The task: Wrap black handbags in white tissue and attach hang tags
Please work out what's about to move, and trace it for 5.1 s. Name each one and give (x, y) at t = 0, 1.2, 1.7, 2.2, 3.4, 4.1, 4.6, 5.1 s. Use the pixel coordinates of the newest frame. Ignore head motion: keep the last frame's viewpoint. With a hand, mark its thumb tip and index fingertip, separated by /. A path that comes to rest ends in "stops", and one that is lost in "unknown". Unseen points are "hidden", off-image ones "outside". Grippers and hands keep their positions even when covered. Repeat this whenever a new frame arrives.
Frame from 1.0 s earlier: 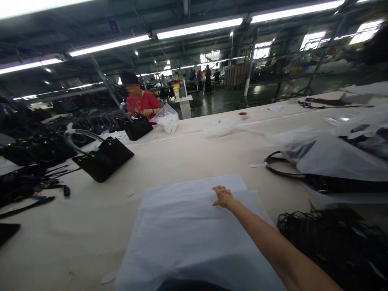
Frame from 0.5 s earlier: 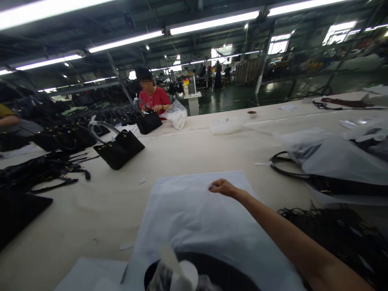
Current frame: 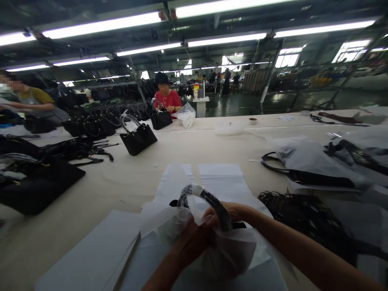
black handbag with gold emblem: (209, 233) hidden hidden hidden (201, 228) (198, 223) (203, 228) (208, 235)
white tissue sheet: (209, 238) hidden hidden hidden (197, 235) (201, 230) (202, 231) (204, 232)
black hang tag with strap: hidden hidden hidden hidden hidden hidden (300, 255) (307, 265)
right hand: (207, 227)/(203, 227) outside outside outside (201, 229)/(199, 247) (241, 280)/(243, 289) (304, 246)/(298, 246) (309, 261)/(311, 270)

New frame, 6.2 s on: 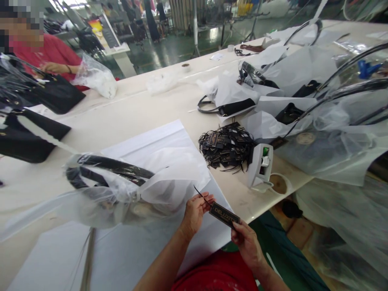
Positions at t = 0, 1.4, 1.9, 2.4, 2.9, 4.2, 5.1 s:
black hang tag with strap: (224, 215) (188, 226) (188, 227) (188, 227) (190, 226) (187, 228) (153, 240)
left hand: (206, 199)/(207, 194) (187, 216)/(191, 221) (186, 217)/(188, 221) (186, 216)/(189, 223) (190, 219)/(192, 224) (187, 224)/(187, 223) (153, 237)/(156, 242)
right hand: (233, 222)/(232, 225) (188, 212)/(189, 216) (188, 212)/(191, 217) (188, 213)/(192, 219) (187, 214)/(191, 217) (187, 222)/(187, 222) (151, 243)/(151, 246)

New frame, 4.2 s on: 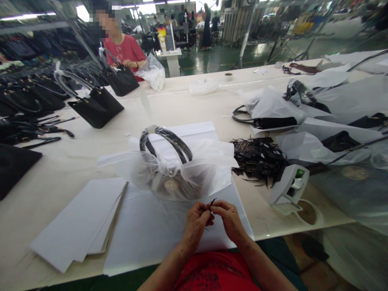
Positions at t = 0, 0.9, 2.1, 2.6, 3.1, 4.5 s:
black handbag with gold emblem: (170, 174) (170, 174) (174, 170) (169, 166) stops
white tissue sheet: (174, 175) (174, 175) (168, 179) (147, 177) stops
black hang tag with strap: (209, 213) (179, 211) (162, 166) (156, 164) (155, 167) (143, 198)
left hand: (211, 209)/(209, 209) (178, 209)/(180, 214) (163, 194)/(168, 198) (148, 161)/(153, 160) (150, 163)/(154, 164) (133, 186)/(132, 187)
right hand: (211, 208)/(210, 208) (178, 213)/(177, 215) (158, 162)/(162, 164) (158, 161)/(159, 162) (158, 164)/(157, 163) (144, 197)/(153, 191)

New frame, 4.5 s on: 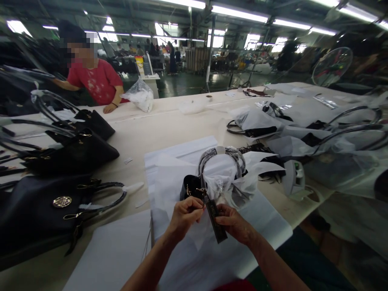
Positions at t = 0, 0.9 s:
black hang tag with strap: (216, 221) (211, 201)
left hand: (203, 211)/(201, 213) (207, 230)/(205, 223)
right hand: (217, 219)/(215, 212) (208, 206)/(210, 201)

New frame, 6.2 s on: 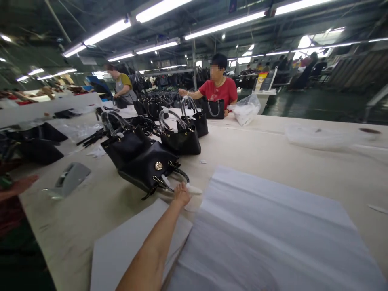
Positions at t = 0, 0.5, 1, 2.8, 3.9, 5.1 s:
black handbag with gold emblem: (149, 168) (148, 165) outside outside stops
white tissue sheet: (273, 238) (273, 238) (273, 238) (273, 238) outside outside
left hand: (190, 197)/(185, 185) (159, 138)/(152, 140) (225, 137)/(221, 144) outside outside outside

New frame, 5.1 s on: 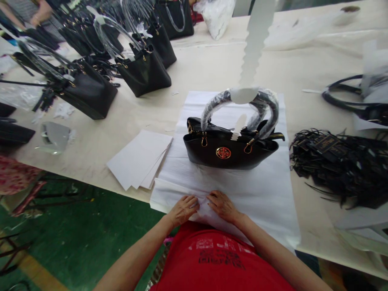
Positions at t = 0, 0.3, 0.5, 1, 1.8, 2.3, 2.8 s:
black handbag with gold emblem: (229, 148) (229, 148) (229, 148) (229, 148) (226, 139) (234, 139) (234, 139)
left hand: (196, 212)/(199, 208) (200, 201)/(197, 204) (205, 192)/(201, 196) (222, 157)/(221, 144) (223, 148)/(225, 152) (225, 140)/(228, 138) (239, 163)/(240, 139)
right hand: (209, 204)/(206, 199) (209, 215)/(208, 197) (225, 207)/(217, 191) (235, 156)/(232, 155) (241, 112)/(242, 111) (233, 165)/(221, 148) (252, 177)/(240, 159)

